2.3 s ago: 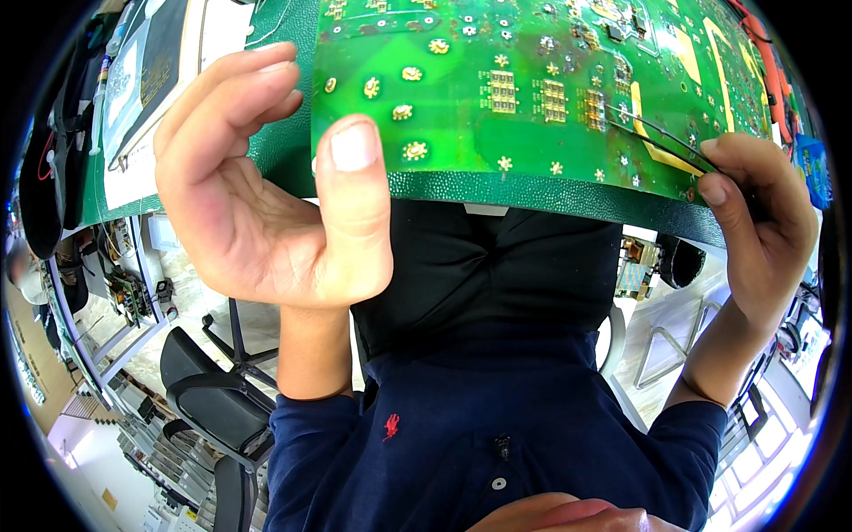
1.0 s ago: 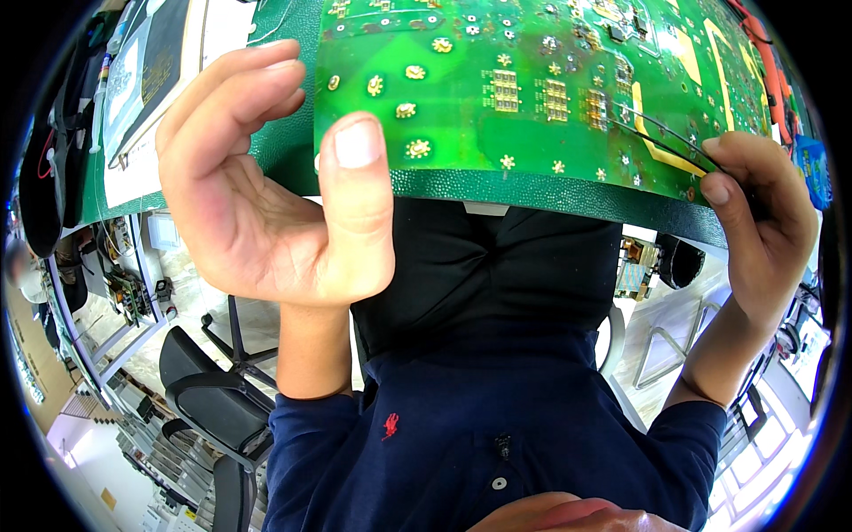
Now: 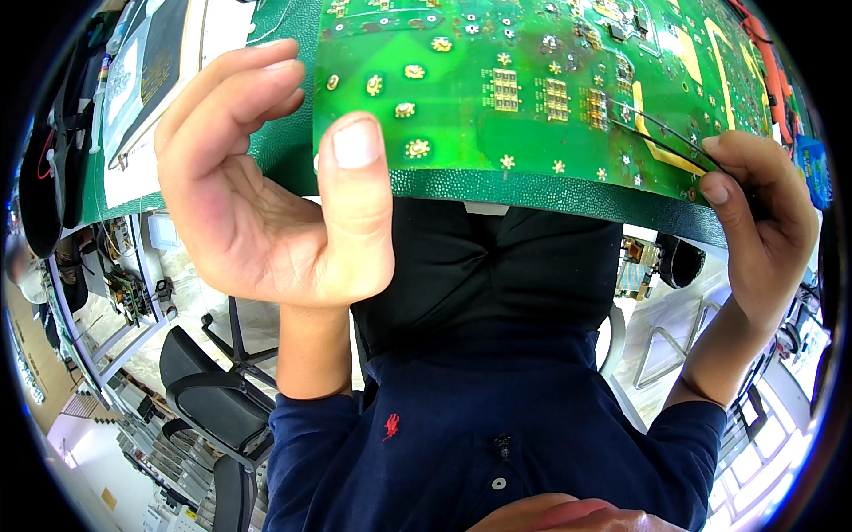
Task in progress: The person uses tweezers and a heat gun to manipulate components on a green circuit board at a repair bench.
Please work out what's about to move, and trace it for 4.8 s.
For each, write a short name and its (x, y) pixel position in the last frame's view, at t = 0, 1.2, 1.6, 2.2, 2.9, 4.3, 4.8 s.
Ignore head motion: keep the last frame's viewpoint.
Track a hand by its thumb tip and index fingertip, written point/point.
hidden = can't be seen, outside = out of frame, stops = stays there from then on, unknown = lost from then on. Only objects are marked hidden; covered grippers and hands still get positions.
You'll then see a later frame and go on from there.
black tweezers: (679, 146) (680, 150) (680, 150) (679, 148) (678, 146) (772, 198) (774, 194)

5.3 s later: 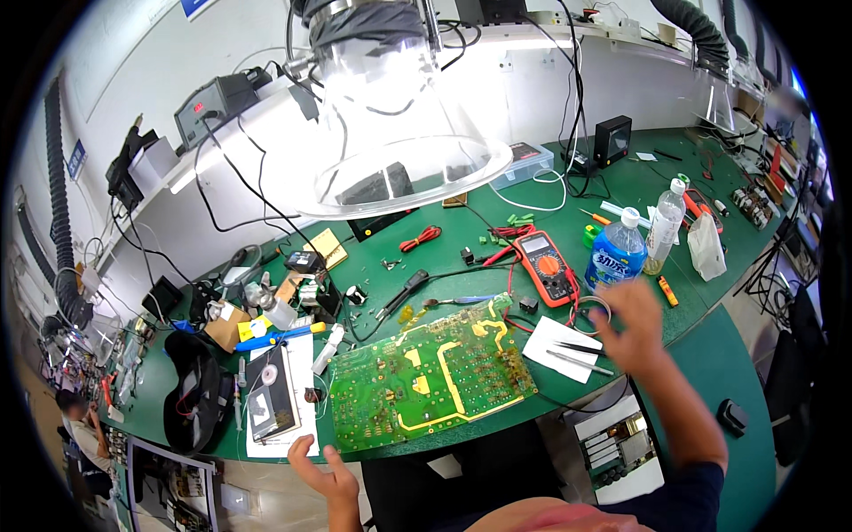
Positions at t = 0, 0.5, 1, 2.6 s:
left hand: (328, 448)/(312, 437) (329, 447)/(306, 424) (333, 450)/(307, 427) (376, 427)/(363, 401)
right hand: (600, 310)/(605, 290) outside outside unknown

